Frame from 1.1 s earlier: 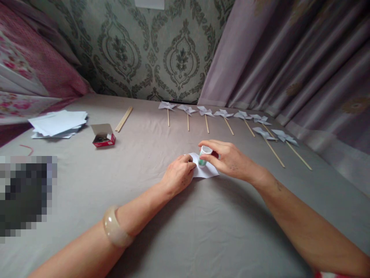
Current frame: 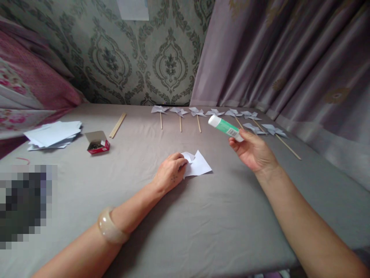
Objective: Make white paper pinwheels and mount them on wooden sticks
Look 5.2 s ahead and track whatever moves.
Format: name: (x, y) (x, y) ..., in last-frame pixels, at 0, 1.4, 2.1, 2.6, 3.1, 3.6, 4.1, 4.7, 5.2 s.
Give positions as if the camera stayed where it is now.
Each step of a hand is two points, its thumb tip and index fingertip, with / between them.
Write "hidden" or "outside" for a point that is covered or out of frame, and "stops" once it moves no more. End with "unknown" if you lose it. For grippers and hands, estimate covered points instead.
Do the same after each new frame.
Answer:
green and white glue stick: (226, 128) (231, 147) stops
left hand: (185, 165)/(189, 166) (185, 167)/(191, 166) (186, 167)/(192, 168) (187, 167)/(192, 168) (187, 167)/(193, 168) (187, 168)/(193, 168) (187, 168)/(193, 168) (186, 166)/(192, 166) (178, 158)/(183, 156)
right hand: (238, 131)/(236, 130) (192, 176)/(191, 176) (196, 166)/(195, 165) (196, 167)/(192, 167) (196, 168)/(191, 166) (196, 166)/(189, 165) (195, 166)/(190, 165) (197, 166)/(191, 167) (198, 165)/(194, 171)

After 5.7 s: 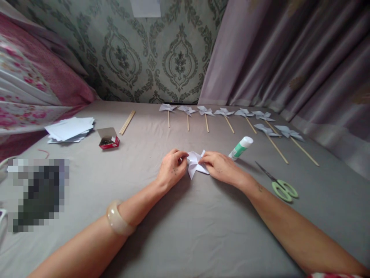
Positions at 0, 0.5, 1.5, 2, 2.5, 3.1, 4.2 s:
green and white glue stick: (240, 148) (240, 148) (240, 148) (241, 148) (235, 144) (210, 159) (200, 158)
left hand: (185, 158)/(190, 157) (191, 162)/(191, 161) (185, 150)/(190, 146) (193, 163)/(195, 163) (194, 169)/(197, 167) stops
right hand: (205, 164)/(197, 167) (215, 159)/(205, 158) (216, 178)/(219, 187) (234, 158)/(239, 148) (231, 149)/(232, 145) (218, 160)/(207, 157) (203, 155)/(198, 158)

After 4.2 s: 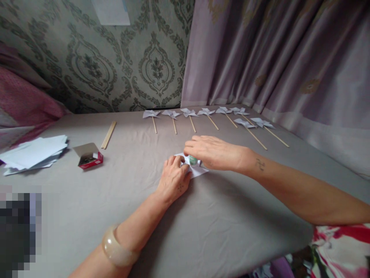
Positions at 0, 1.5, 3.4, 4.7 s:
white paper pinwheel: (193, 166) (199, 170) (199, 170) (202, 156)
green and white glue stick: (193, 160) (199, 146) hidden (74, 173)
left hand: (189, 173)/(190, 170) (201, 161)/(194, 152) unknown
right hand: (195, 156)/(191, 160) (202, 145)/(197, 152) (211, 156)/(212, 150) (208, 168)/(202, 167)

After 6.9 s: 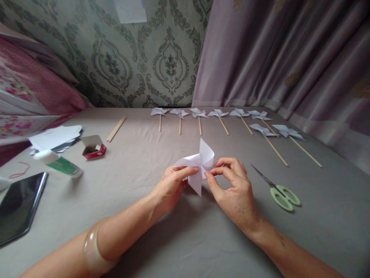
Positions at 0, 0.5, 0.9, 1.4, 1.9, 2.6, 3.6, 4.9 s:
left hand: (200, 169)/(202, 167) (203, 171)/(204, 166) (202, 171)/(204, 166) (202, 172)/(204, 167) (202, 172)/(204, 167) (201, 179)/(207, 175) (199, 173)/(199, 175) (200, 170)/(202, 168)
right hand: (210, 173)/(210, 176) (209, 172)/(209, 177) (209, 173)/(208, 177) (209, 173)/(208, 177) (208, 174)/(208, 178) (205, 175)/(205, 176) (204, 173)/(201, 175) (210, 175)/(208, 178)

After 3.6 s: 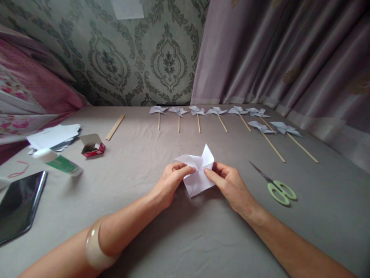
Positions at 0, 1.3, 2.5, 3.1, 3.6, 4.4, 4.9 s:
white paper pinwheel: (198, 170) (197, 164) (198, 165) (194, 164) (170, 147) (165, 140) (163, 136)
left hand: (198, 169)/(198, 172) (198, 167)/(200, 165) (200, 169)/(202, 165) (196, 169)/(198, 165) (171, 148)/(169, 149) unknown
right hand: (202, 169)/(200, 172) (208, 171)/(206, 174) (206, 173)/(205, 176) (204, 174)/(203, 177) (217, 142)/(219, 145) (87, 153)/(86, 153) unknown

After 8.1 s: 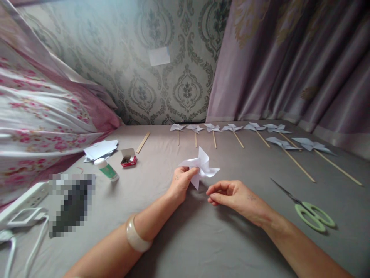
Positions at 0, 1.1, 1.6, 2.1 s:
white paper pinwheel: (200, 168) (213, 171) stops
left hand: (202, 170)/(201, 170) (216, 176)/(218, 177) (218, 176)/(221, 175) (221, 176)/(223, 176)
right hand: (207, 196)/(208, 195) (219, 176)/(217, 177) stops

